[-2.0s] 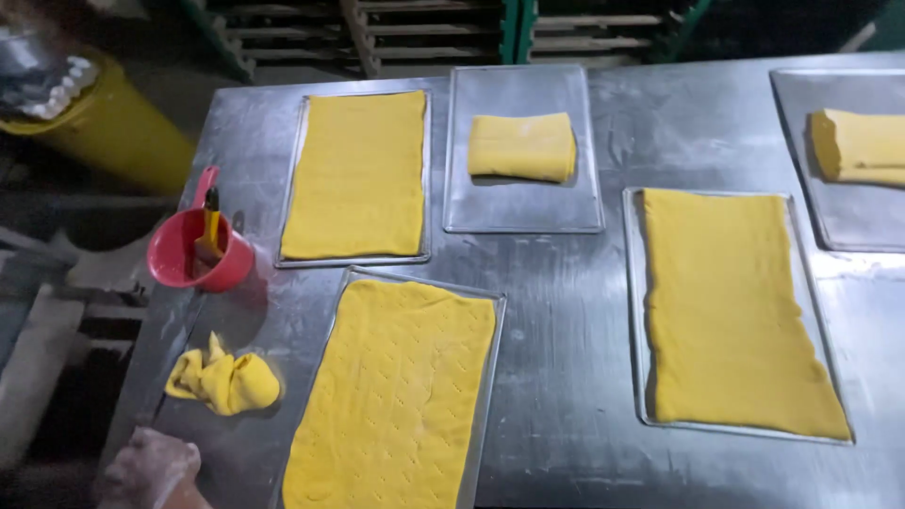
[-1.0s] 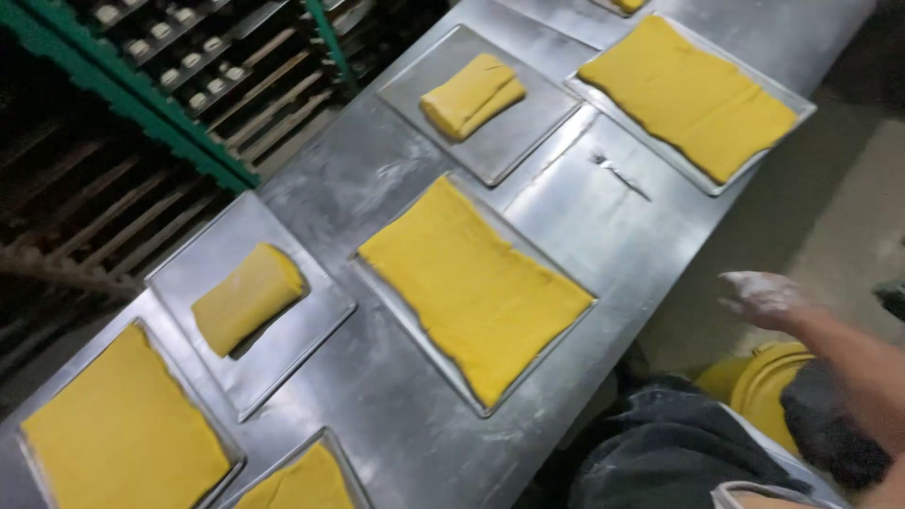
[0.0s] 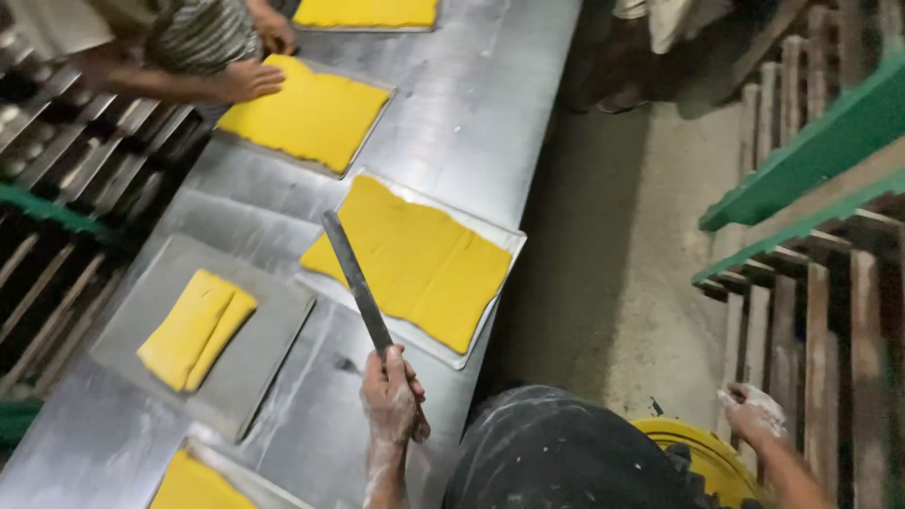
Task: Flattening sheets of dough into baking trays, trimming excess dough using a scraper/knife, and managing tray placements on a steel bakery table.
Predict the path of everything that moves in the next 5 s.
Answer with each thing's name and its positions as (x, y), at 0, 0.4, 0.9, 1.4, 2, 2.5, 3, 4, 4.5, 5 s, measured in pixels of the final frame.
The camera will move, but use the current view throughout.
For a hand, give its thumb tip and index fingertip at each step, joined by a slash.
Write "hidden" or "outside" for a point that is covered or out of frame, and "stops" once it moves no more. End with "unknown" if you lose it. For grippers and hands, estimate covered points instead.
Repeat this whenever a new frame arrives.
long knife with wooden handle: (371, 317) (444, 220) (454, 173) (492, 115) (490, 82) (501, 84) stops
left hand: (392, 352)/(404, 353) (462, 230)/(470, 237) (480, 157)/(487, 165) (526, 98)/(505, 99) (525, 33)/(510, 36) outside outside outside outside outside
right hand: (714, 389)/(726, 380) (666, 220)/(677, 210) (588, 87)/(592, 59) outside outside outside outside outside stops

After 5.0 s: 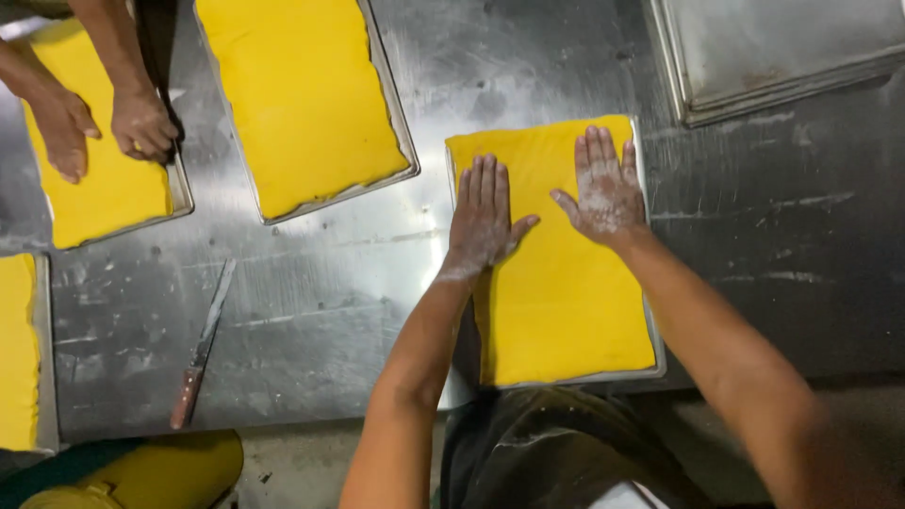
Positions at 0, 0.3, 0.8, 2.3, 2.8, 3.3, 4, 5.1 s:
long knife with wooden handle: (204, 345) (204, 345) (204, 345) (204, 345) (199, 343) (302, 343) (581, 397) (558, 394)
baking tray with yellow dough sheet: (556, 254) (556, 254) (556, 254) (554, 274) (566, 256) (558, 262) stops
left hand: (536, 221)/(499, 170) (509, 246)/(480, 196) (514, 308)/(484, 257) (536, 433)/(543, 391) (191, 411)/(176, 403) (295, 412)/(289, 394) (532, 421)/(583, 402) (509, 415)/(559, 395)
right hand: (552, 198)/(582, 143) (546, 232)/(567, 176) (528, 299)/(542, 242) (620, 412)/(632, 392) (661, 377)/(679, 375) (665, 389)/(678, 388) (656, 381)/(667, 380) (657, 374)/(661, 376)

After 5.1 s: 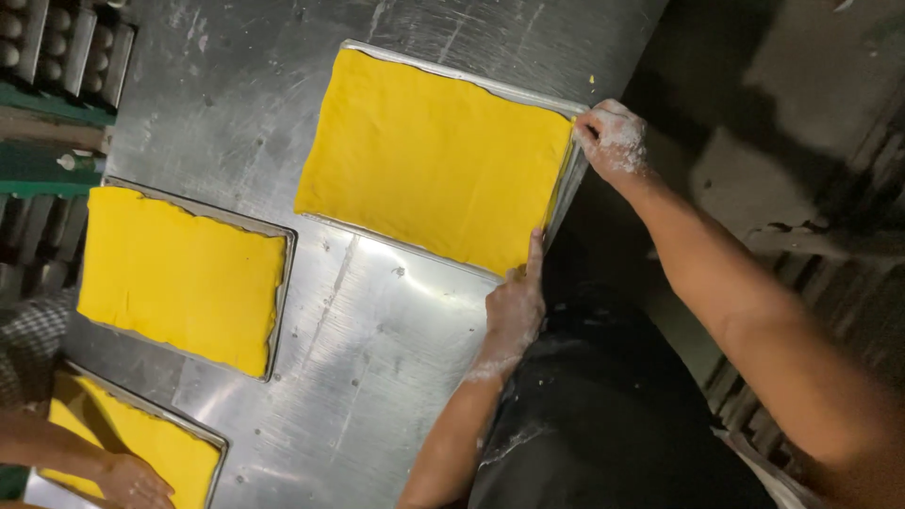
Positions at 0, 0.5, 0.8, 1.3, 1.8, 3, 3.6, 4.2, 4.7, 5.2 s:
long knife with wooden handle: (547, 226) (544, 222) (542, 224) (527, 244) (530, 258) (472, 371) (511, 260) (437, 293) (387, 288) (376, 317)
baking tray with yellow dough sheet: (438, 163) (438, 163) (438, 163) (438, 163) (438, 163) (438, 163) (438, 163) (438, 163) (452, 175) (477, 168)
bunch of yellow dough trimmings: hidden hidden hidden hidden hidden (532, 257) (615, 259) (622, 238) (627, 223) (631, 136)
left hand: (531, 279)/(533, 223) (535, 274)/(533, 219) (532, 277)/(531, 222) (524, 291)/(526, 238) (517, 318)/(519, 264) (467, 408)/(477, 357) (516, 297)/(508, 268) (475, 301)/(467, 288) (418, 294)/(420, 289) (407, 302)/(410, 305)
right hand: (578, 125)/(581, 123) (556, 200)/(561, 192) (558, 196)/(558, 196) (561, 188)/(561, 179) (564, 175)/(565, 170) (533, 259)/(537, 255) (616, 229)/(609, 238) (576, 221)/(545, 212) (596, 214)/(597, 211) (609, 106)/(607, 106)

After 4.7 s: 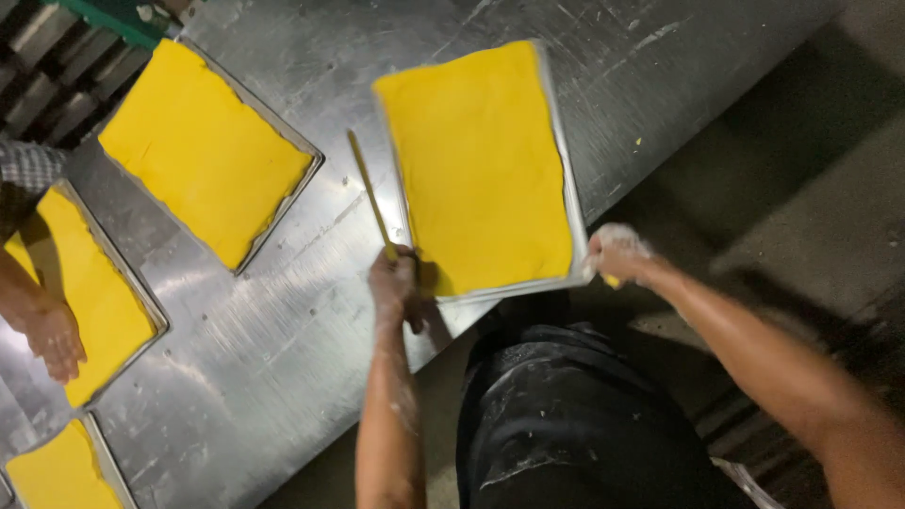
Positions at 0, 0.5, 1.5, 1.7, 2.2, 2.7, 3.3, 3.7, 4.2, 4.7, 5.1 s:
long knife with wooden handle: (383, 230) (368, 248) (575, 195) (602, 162) (623, 156) (620, 156) (618, 147) (614, 143) (613, 213) (617, 238) (622, 333)
baking tray with yellow dough sheet: (481, 173) (503, 177) (486, 176) stops
bunch of yellow dough trimmings: (612, 279) (648, 205) (624, 125) (626, 120) (612, 88) (616, 87) (612, 91) (613, 92) (629, 113) (622, 178) (619, 180)
left hand: (405, 257)/(409, 253) (391, 260)/(393, 264) (593, 228)/(563, 198) (618, 216)/(586, 166) (624, 212)/(611, 143) (620, 210)/(610, 149) (622, 199)/(608, 142) (619, 208)/(609, 147) (616, 277)/(609, 219) (621, 297)/(612, 240) (625, 402)/(618, 344)
right hand: (590, 259)/(591, 258) (640, 171)/(638, 171) (601, 103)/(607, 81) (608, 91)/(616, 55) (608, 85)/(608, 65) (611, 81)/(609, 65) (606, 83)/(606, 71) (609, 84)/(609, 73) (648, 95)/(646, 76) (616, 193)/(617, 184) (616, 191)/(620, 179)

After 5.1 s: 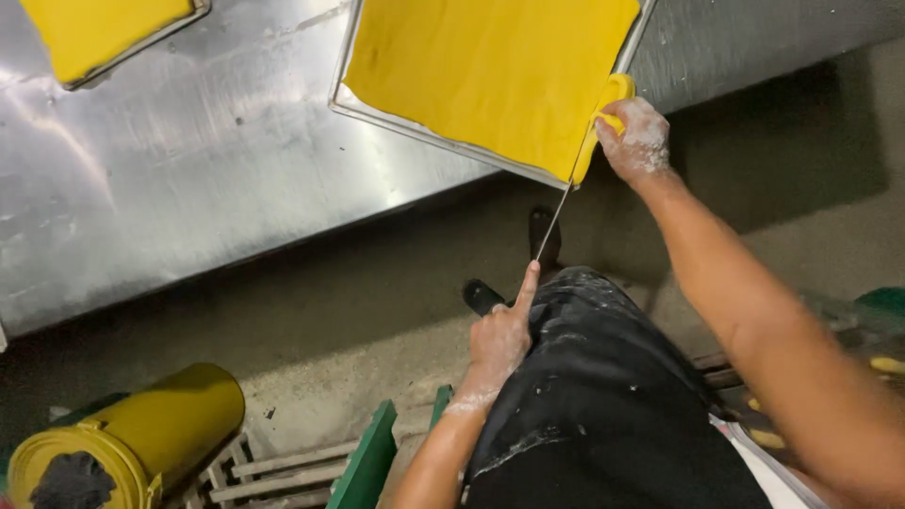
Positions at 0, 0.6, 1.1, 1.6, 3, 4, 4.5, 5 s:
long knife with wooden handle: (539, 259) (435, 281) (442, 229) (470, 226) (489, 337) (391, 152) (387, 141) (386, 135)
baking tray with yellow dough sheet: (488, 57) (488, 57) (488, 57) (487, 45) (493, 44) (496, 31) stops
bunch of yellow dough trimmings: (607, 113) (728, 189) outside outside stops
left hand: (512, 323)/(530, 266) (451, 325)/(408, 291) (476, 252)/(455, 245) (508, 234)/(488, 234) (516, 320)/(503, 330) (436, 144)/(403, 146) (430, 141)/(397, 136) (429, 128)/(399, 134)
right hand: (599, 122)/(609, 112) (792, 148)/(755, 153) outside (639, 2)/outside outside (393, 113)/(362, 102) (399, 100)/(359, 68) (403, 100)/(359, 60)

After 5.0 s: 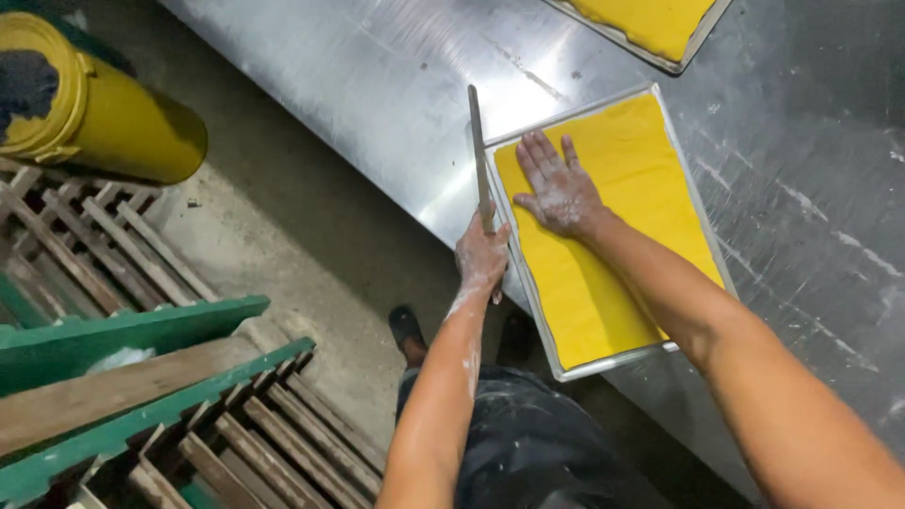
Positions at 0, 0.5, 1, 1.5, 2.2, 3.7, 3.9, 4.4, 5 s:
long knife with wooden handle: (484, 194) (489, 203) (489, 201) (489, 194) (491, 195) (488, 195) (488, 199) (501, 236) (553, 187)
baking tray with yellow dough sheet: (611, 230) (611, 230) (611, 230) (611, 230) (611, 230) (611, 230) (611, 230) (618, 254) (721, 263)
bunch of yellow dough trimmings: (777, 422) (777, 422) (777, 422) (777, 422) (777, 422) (777, 422) (777, 422) (788, 424) (861, 452)
left hand: (510, 226)/(491, 203) (512, 233)/(493, 208) (513, 232)/(493, 207) (514, 227)/(492, 205) (514, 231)/(492, 205) (510, 231)/(493, 201) (512, 234)/(495, 202) (521, 271)/(519, 261) (555, 233)/(558, 215)
right hand: (518, 194)/(527, 141) (515, 200)/(521, 149) (582, 160)/(611, 111) (628, 173)/(662, 121) (649, 313)/(678, 253) (524, 249)/(528, 203) (602, 252)/(613, 219) (748, 404)/(779, 392) outside/(880, 433)

